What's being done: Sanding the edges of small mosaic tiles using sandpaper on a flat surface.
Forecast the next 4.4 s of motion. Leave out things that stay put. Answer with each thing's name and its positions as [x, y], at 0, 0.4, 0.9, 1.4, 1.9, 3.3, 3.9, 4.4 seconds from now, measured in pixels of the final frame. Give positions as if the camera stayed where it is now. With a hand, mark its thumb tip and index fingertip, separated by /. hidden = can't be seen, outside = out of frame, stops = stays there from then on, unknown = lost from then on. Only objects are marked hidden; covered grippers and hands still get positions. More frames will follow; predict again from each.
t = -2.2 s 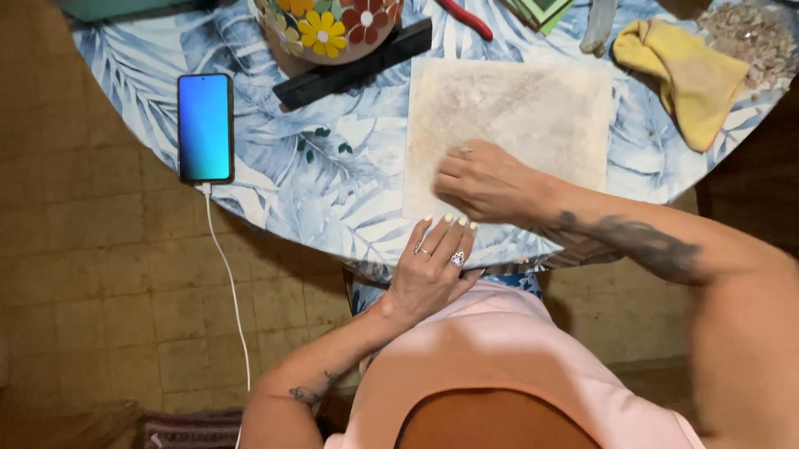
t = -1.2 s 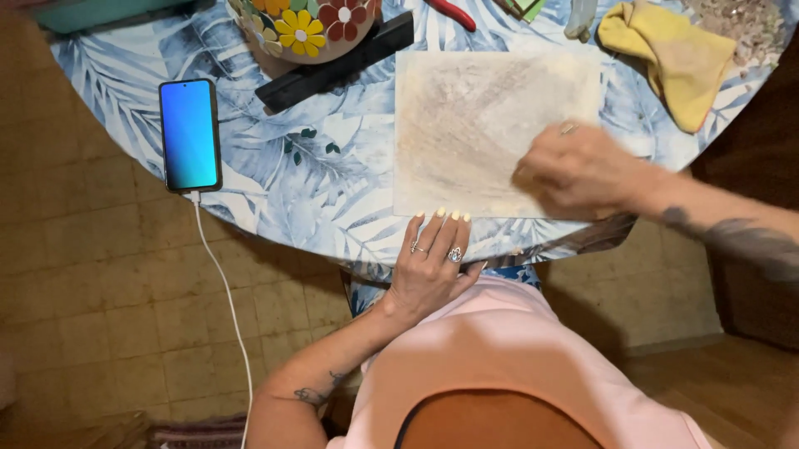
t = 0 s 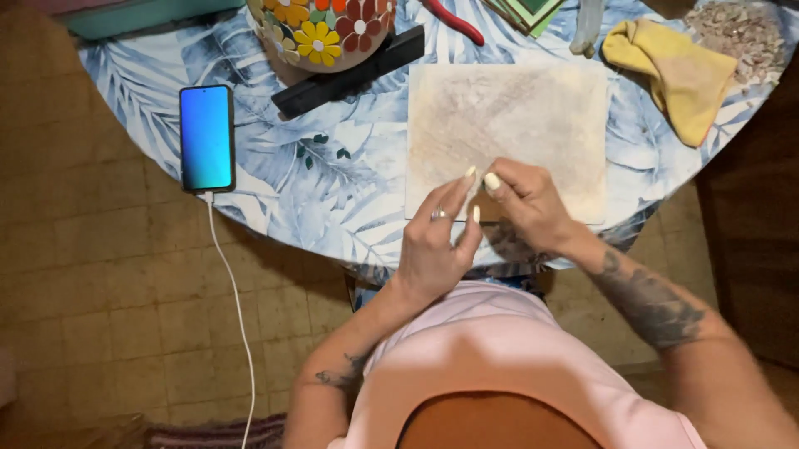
left hand: [473, 211]/[473, 175] [469, 195]/[472, 170] [468, 199]/[469, 175] [474, 200]/[478, 178] [468, 210]/[470, 179] [473, 274]/[469, 229] [474, 270]/[469, 226] [472, 203]/[475, 170]
right hand: [491, 182]/[491, 198] [474, 176]/[474, 201] [478, 177]/[482, 205] [484, 179]/[487, 202] [496, 190]/[500, 204] [536, 215]/[542, 213] [561, 215]/[563, 207] [488, 192]/[491, 207]

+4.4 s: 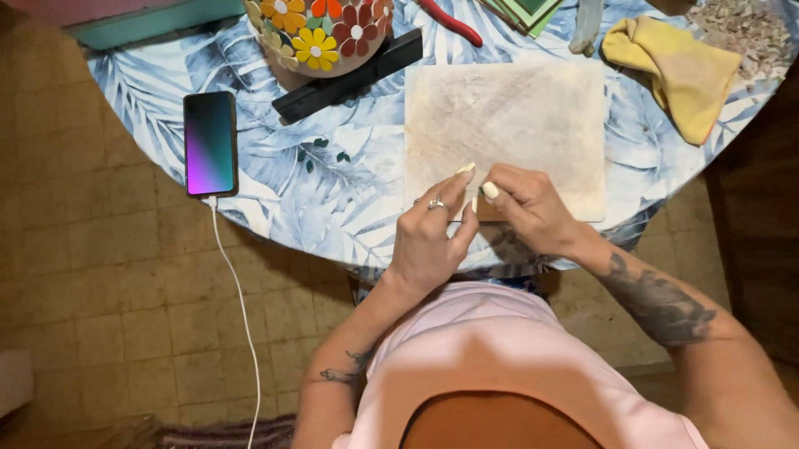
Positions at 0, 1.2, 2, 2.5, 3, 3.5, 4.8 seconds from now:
small dark green leaf-shaped tile: [482, 191] hidden [469, 199] [451, 180] [463, 177] [470, 184] hidden
left hand: [468, 203]/[470, 170] [489, 274]/[476, 225] [465, 211]/[464, 195] [445, 192]/[446, 178] [454, 190]/[457, 176] [464, 194]/[467, 180] [457, 211]/[462, 198]
right hand: [485, 192]/[488, 207] [459, 193]/[467, 194] [474, 194]/[475, 216] [575, 138]/[531, 132] [534, 159]/[535, 178] [471, 176]/[482, 201] [472, 187]/[485, 206]

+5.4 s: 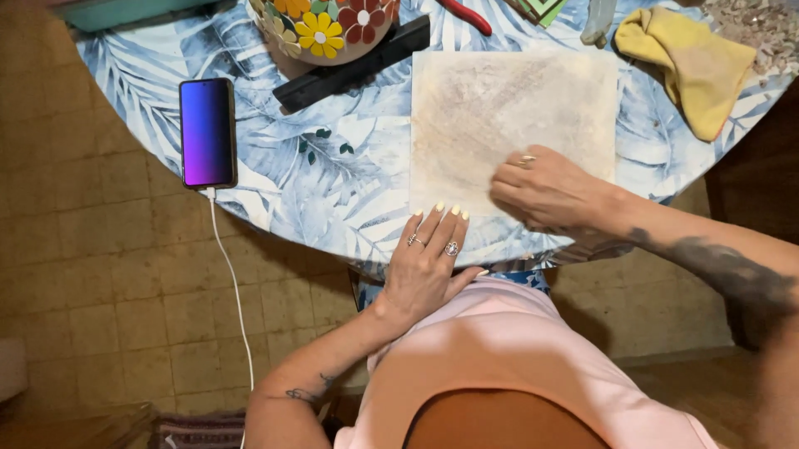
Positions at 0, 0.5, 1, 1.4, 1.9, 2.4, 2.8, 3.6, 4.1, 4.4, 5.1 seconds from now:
left hand: [487, 267]/[466, 219] [488, 266]/[463, 219] [488, 268]/[464, 218] [488, 270]/[464, 220] [480, 275]/[463, 223] [481, 271]/[462, 220] [483, 271]/[462, 221] [482, 169]/[485, 166] [473, 172]/[487, 154] [464, 174]/[480, 156] [449, 234]/[457, 212]
right hand: [491, 202]/[502, 198] [491, 203]/[500, 202] [505, 205]/[512, 203] [456, 191]/[467, 191] [450, 192]/[460, 195] [469, 191]/[478, 191] [420, 184]/[430, 183] [486, 172]/[468, 186] [493, 167]/[480, 192] [496, 172]/[474, 191] [473, 177]/[483, 180]

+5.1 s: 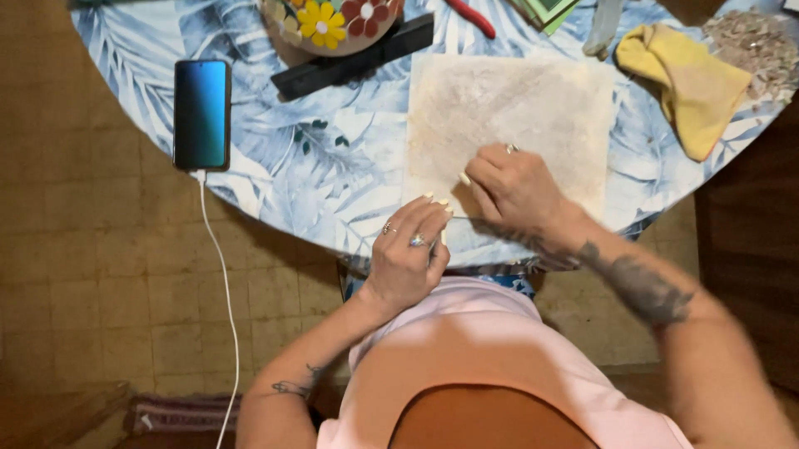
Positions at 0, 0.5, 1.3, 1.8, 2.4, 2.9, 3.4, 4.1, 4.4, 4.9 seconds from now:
left hand: [439, 234]/[448, 213] [455, 257]/[441, 220] [447, 245]/[441, 217] [462, 201]/[477, 174] [468, 200]/[469, 184] [466, 196]/[468, 183] [462, 241]/[460, 223] [450, 262]/[430, 218] [448, 260]/[429, 218] [465, 222]/[464, 178]
right hand: [467, 178]/[477, 183] [465, 206]/[479, 202] [612, 145]/[598, 139] [482, 182]/[476, 205] [492, 177]/[480, 205] [481, 181]/[474, 197] [477, 187]/[485, 192] [502, 214]/[506, 208] [445, 208]/[459, 203] [483, 182]/[480, 199]

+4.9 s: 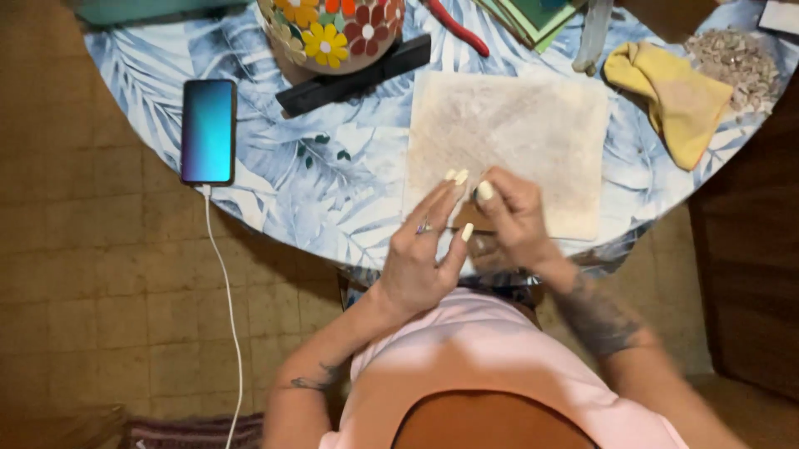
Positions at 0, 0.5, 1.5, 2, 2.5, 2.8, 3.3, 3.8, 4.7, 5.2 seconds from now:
small dark green leaf-shaped tile: [476, 193] [465, 184] [457, 190] hidden hidden hidden [356, 134] stops
left hand: [465, 228]/[463, 185] [462, 201]/[462, 164] [458, 206]/[463, 163] [381, 188]/[386, 168] [380, 175]/[394, 165] [345, 185]/[371, 175] [250, 203]/[319, 147] [287, 228]/[383, 171] [336, 220]/[383, 172] [359, 224]/[374, 179]
right hand: [482, 190]/[479, 206] [479, 171]/[466, 190] [483, 180]/[459, 201] [467, 181]/[453, 199] [376, 172]/[367, 170] [354, 167]/[353, 162] [353, 155]/[333, 133] [382, 206]/[371, 170] [444, 231]/[444, 171] [446, 235]/[451, 175]

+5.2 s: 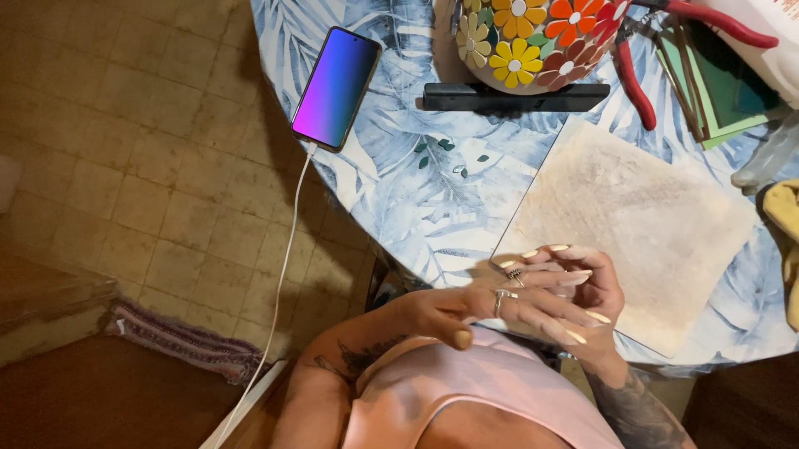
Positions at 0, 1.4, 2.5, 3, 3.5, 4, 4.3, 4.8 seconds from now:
small dark green leaf-shaped tile: [423, 162] hidden [555, 268] [557, 266] [557, 270] [566, 290] [582, 286] hidden
left hand: [514, 307]/[540, 259] [485, 208]/[480, 209] [584, 286]/[589, 266] [585, 286]/[588, 263] [579, 291]/[590, 281] [585, 308]/[594, 297] [580, 333]/[584, 313] [544, 363]/[571, 316]
right hand: [548, 315]/[577, 255] [533, 263]/[532, 243] [596, 287]/[589, 287] [592, 280]/[586, 281] [597, 281]/[576, 284] [598, 305]/[587, 331] [614, 304]/[606, 309] [584, 273]/[593, 279]

